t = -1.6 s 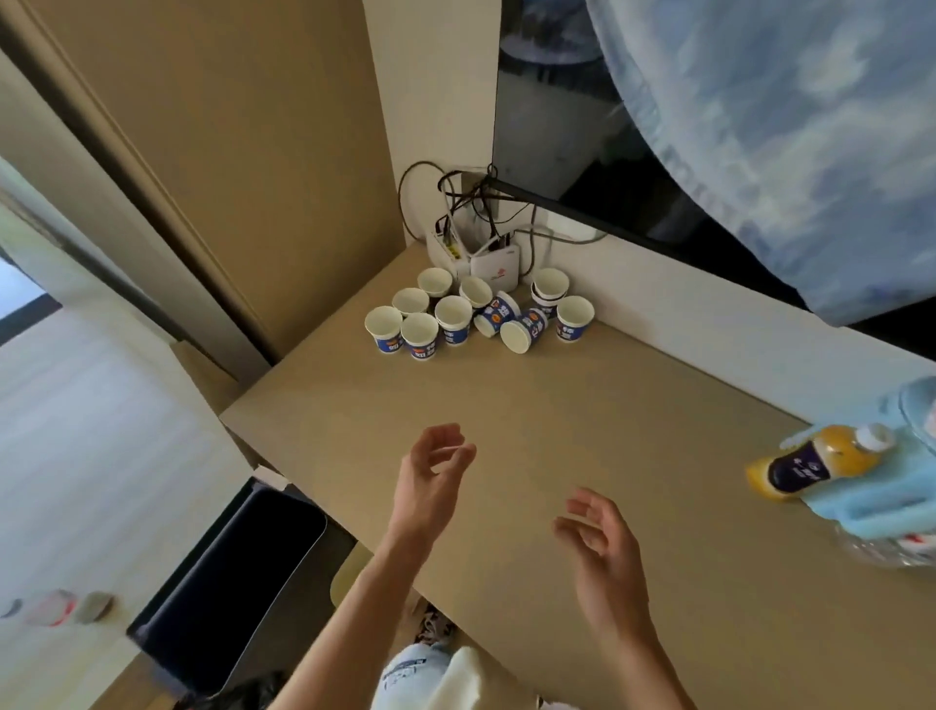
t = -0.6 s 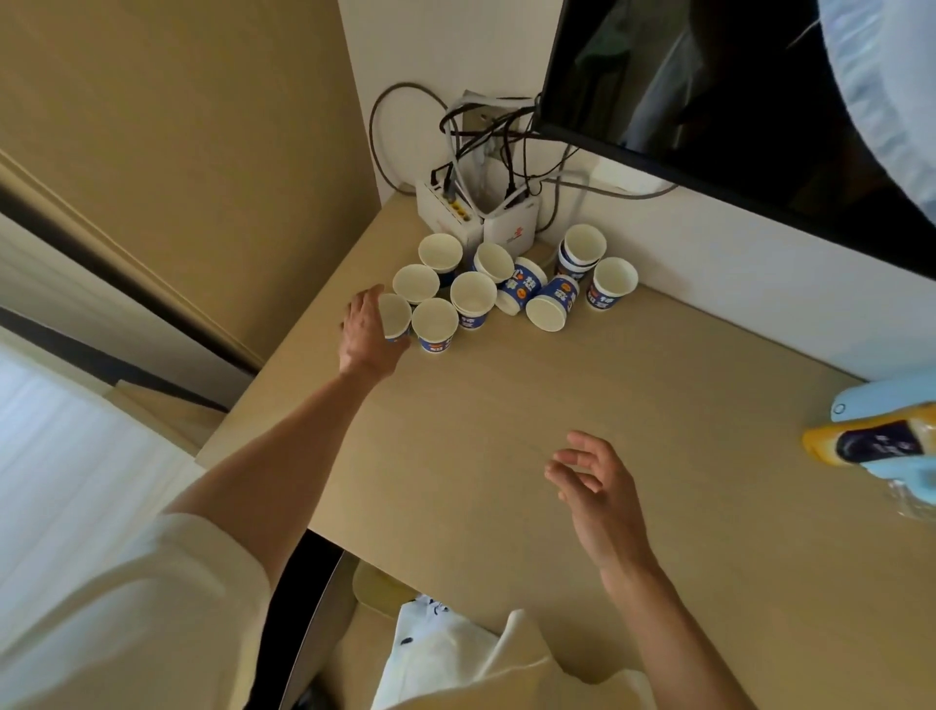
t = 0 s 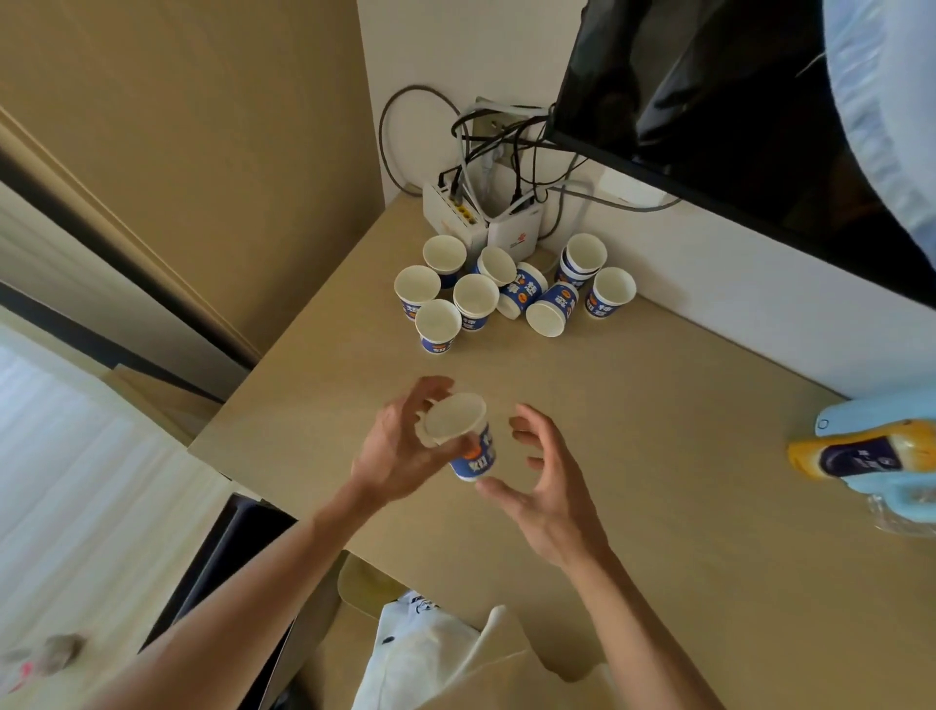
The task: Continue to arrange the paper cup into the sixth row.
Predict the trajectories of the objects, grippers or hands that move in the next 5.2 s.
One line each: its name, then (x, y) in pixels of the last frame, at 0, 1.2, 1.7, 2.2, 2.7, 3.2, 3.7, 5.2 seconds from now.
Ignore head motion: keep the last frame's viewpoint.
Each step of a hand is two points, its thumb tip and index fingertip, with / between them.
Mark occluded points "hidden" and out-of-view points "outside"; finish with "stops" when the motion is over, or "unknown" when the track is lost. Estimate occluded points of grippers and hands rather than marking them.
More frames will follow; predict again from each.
blue and white paper cup: (461, 433) (585, 456) (610, 475) (850, 653) outside outside outside outside
blue and white paper cup: (437, 325) (445, 326) (475, 398) (721, 579) outside outside outside outside
left hand: (474, 439)/(454, 387) (474, 340)/(425, 326) (501, 414)/(463, 388) (757, 625)/(705, 545) outside outside outside outside
right hand: (477, 485)/(514, 410) (562, 470)/(611, 426) (590, 486)/(621, 452) (810, 665)/(855, 623) outside outside outside outside

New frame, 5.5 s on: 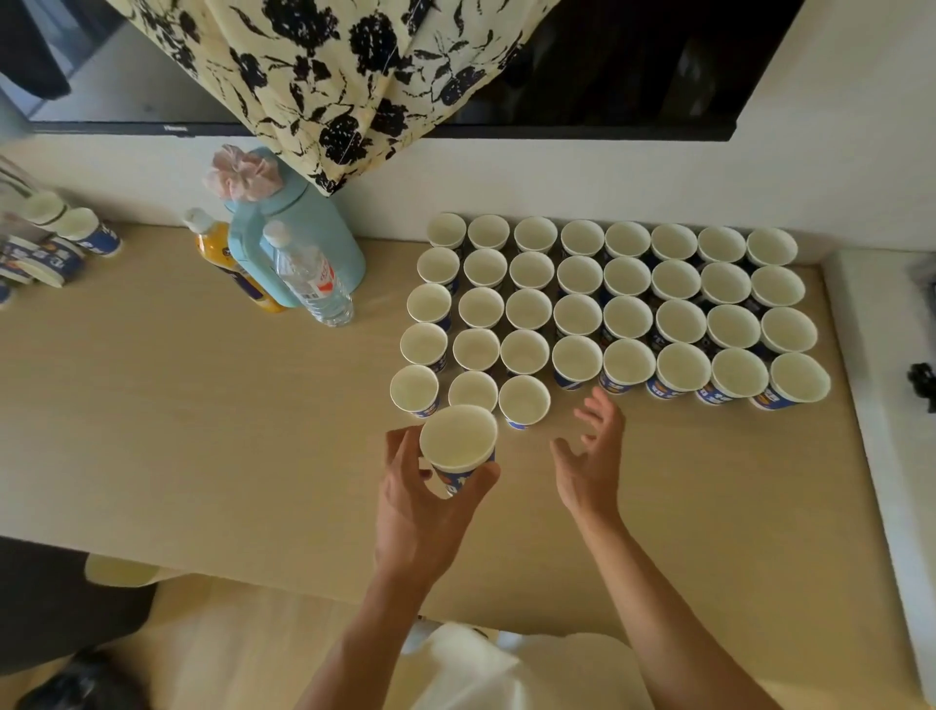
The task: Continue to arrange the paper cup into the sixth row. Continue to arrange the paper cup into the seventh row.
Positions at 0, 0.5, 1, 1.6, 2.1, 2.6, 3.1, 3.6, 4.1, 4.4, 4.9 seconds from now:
blue and white paper cup: (459, 445) (540, 424) (587, 419) (577, 410) stops
left hand: (497, 470)/(460, 430) (563, 464)/(523, 396) (518, 465)/(493, 434) (497, 465)/(482, 446) (480, 454)/(462, 441) (222, 524)/(217, 496) outside outside outside outside outside
right hand: (553, 440)/(587, 391) (535, 464)/(548, 386) (563, 445)/(594, 403) (560, 434)/(590, 393) (590, 451)/(634, 418) (333, 456)/(347, 401) outside/(12, 555) outside outside outside outside

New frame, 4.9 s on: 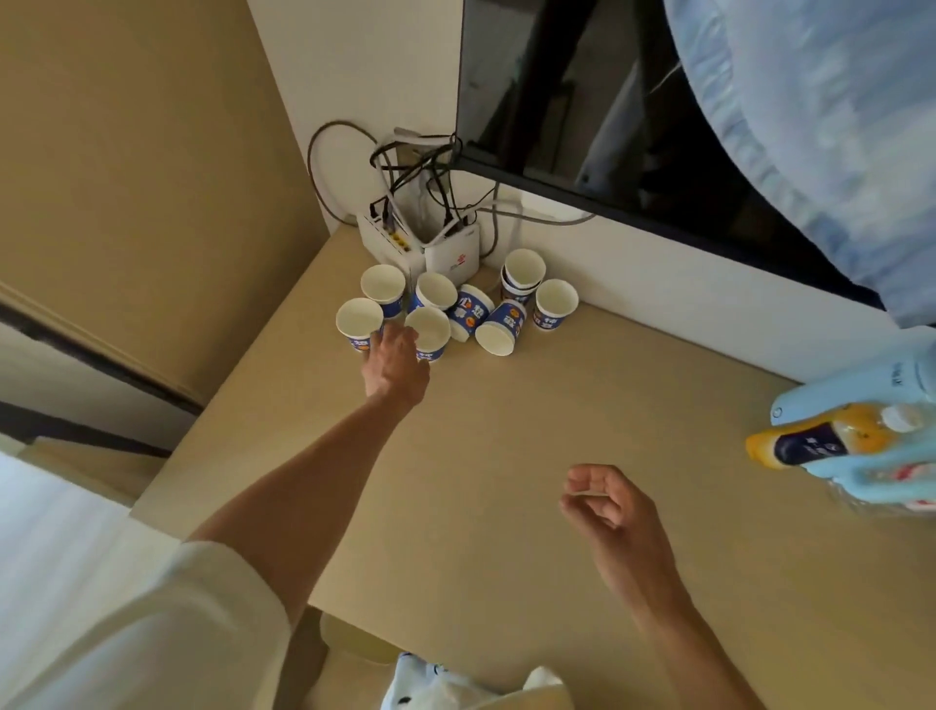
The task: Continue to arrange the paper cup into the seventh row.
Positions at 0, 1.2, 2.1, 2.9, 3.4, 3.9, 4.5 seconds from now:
blue and white paper cup: (429, 329) (621, 474) outside outside outside outside outside
blue and white paper cup: (430, 350) (583, 484) outside outside outside outside outside
left hand: (421, 361)/(413, 335) (627, 531)/(599, 416) outside outside outside outside outside
right hand: (559, 501)/(565, 480) (597, 493)/(618, 446) outside outside outside outside outside

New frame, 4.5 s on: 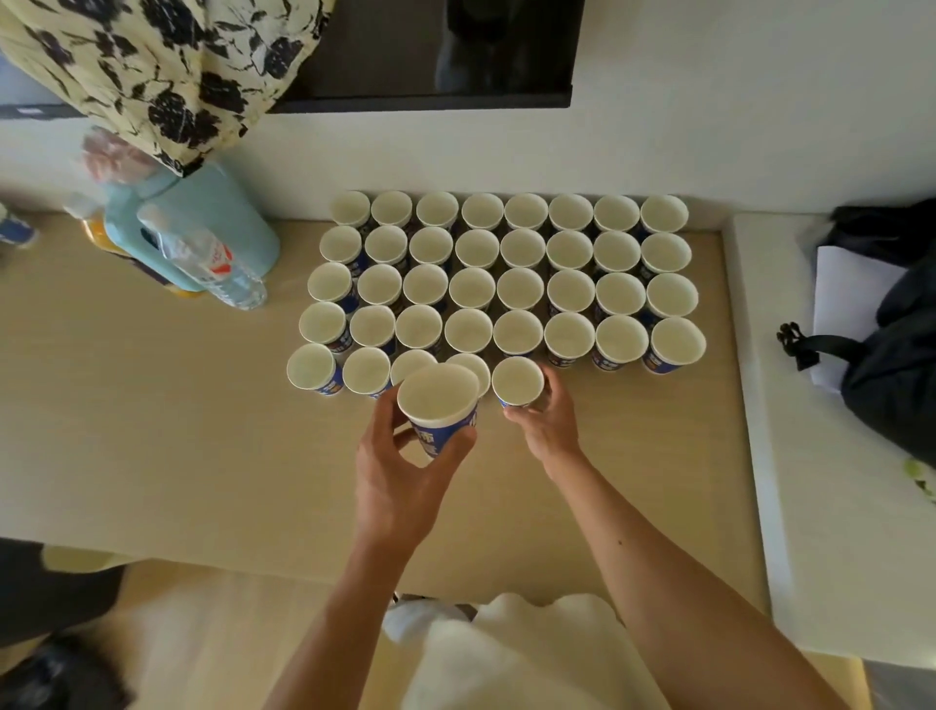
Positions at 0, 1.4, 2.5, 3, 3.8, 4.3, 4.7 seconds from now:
blue and white paper cup: (439, 405) (565, 404) (571, 387) stops
left hand: (467, 433)/(428, 382) (524, 440)/(511, 386) (486, 440)/(480, 417) (477, 450)/(468, 429) outside outside outside
right hand: (505, 415)/(528, 371) (549, 431)/(559, 380) (559, 412)/(584, 372) (588, 425)/(620, 392) (172, 494)/(170, 447) outside outside

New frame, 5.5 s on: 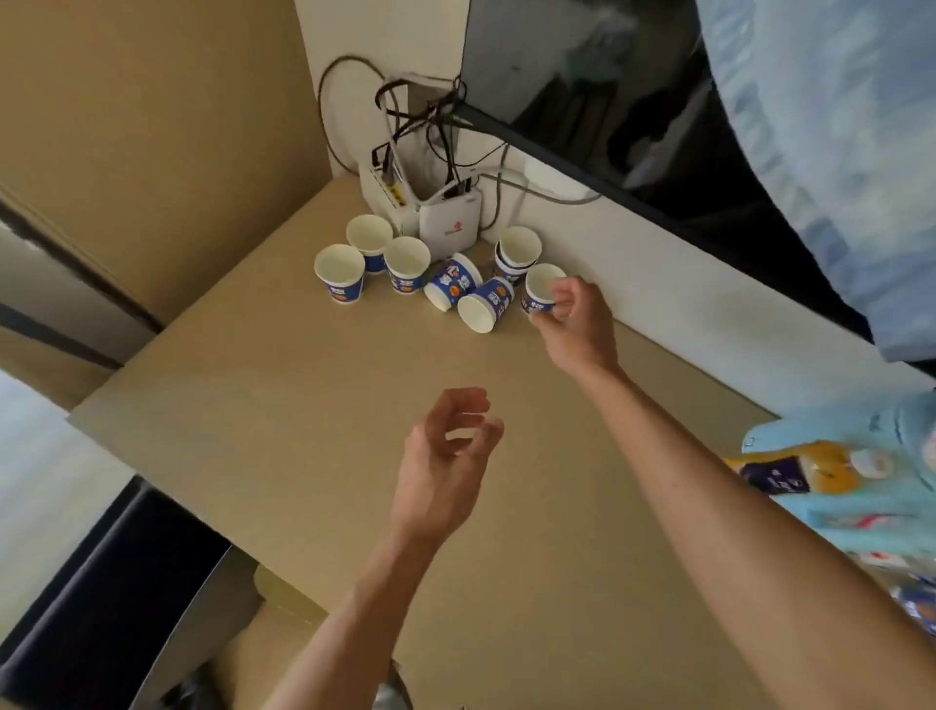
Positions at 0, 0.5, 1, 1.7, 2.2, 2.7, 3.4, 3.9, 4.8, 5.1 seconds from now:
blue and white paper cup: (518, 247) (515, 246) (518, 249) (749, 612) outside outside outside outside outside outside
blue and white paper cup: (509, 266) (503, 263) (494, 264) (680, 612) outside outside outside outside outside outside
left hand: (492, 420)/(492, 406) (441, 382)/(445, 371) (442, 365)/(436, 346) (715, 664)/(703, 557) outside outside outside outside outside outside
right hand: (534, 311)/(550, 290) (522, 279)/(518, 263) (517, 288)/(523, 283) (768, 667)/(762, 548) outside outside outside outside outside outside

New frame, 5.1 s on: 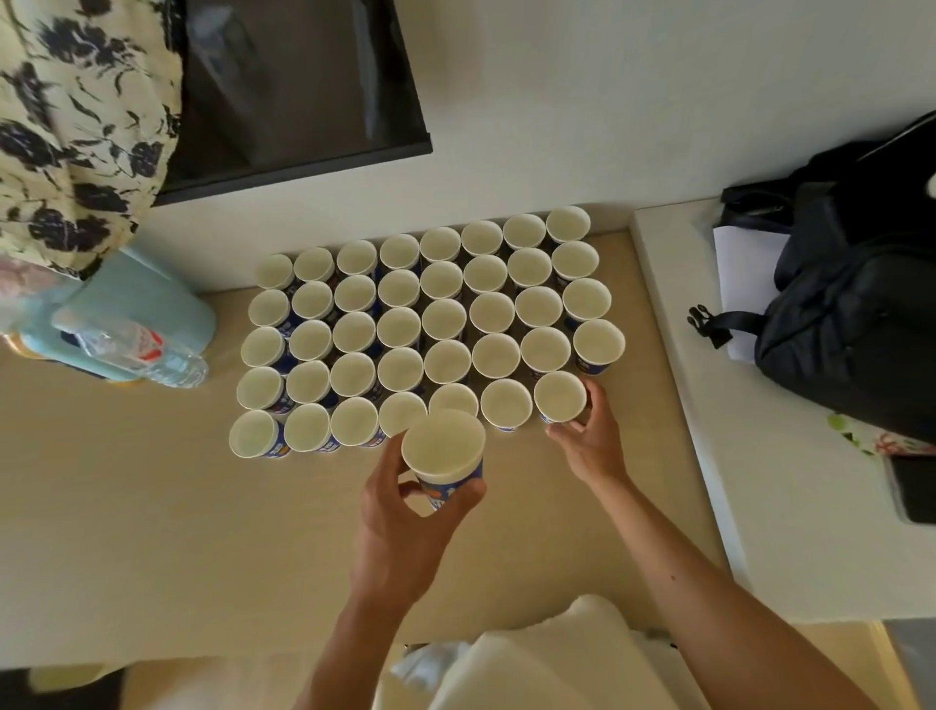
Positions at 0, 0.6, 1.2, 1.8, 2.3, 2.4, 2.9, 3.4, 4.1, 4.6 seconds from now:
blue and white paper cup: (445, 454) (496, 448) (619, 405) (612, 394) (612, 391) (612, 391) (612, 391) hidden hidden hidden
left hand: (478, 489)/(444, 434) (519, 485)/(487, 423) (530, 495)/(503, 438) (504, 516)/(493, 481) (501, 522)/(481, 476) (493, 514)/(470, 473) (246, 564)/(287, 516) outside outside outside
right hand: (552, 430)/(574, 382) (514, 490)/(509, 429) (587, 436)/(617, 396) (594, 422)/(619, 386) (620, 434)/(659, 399) (616, 435)/(652, 398) (338, 491)/(358, 424) outside outside outside

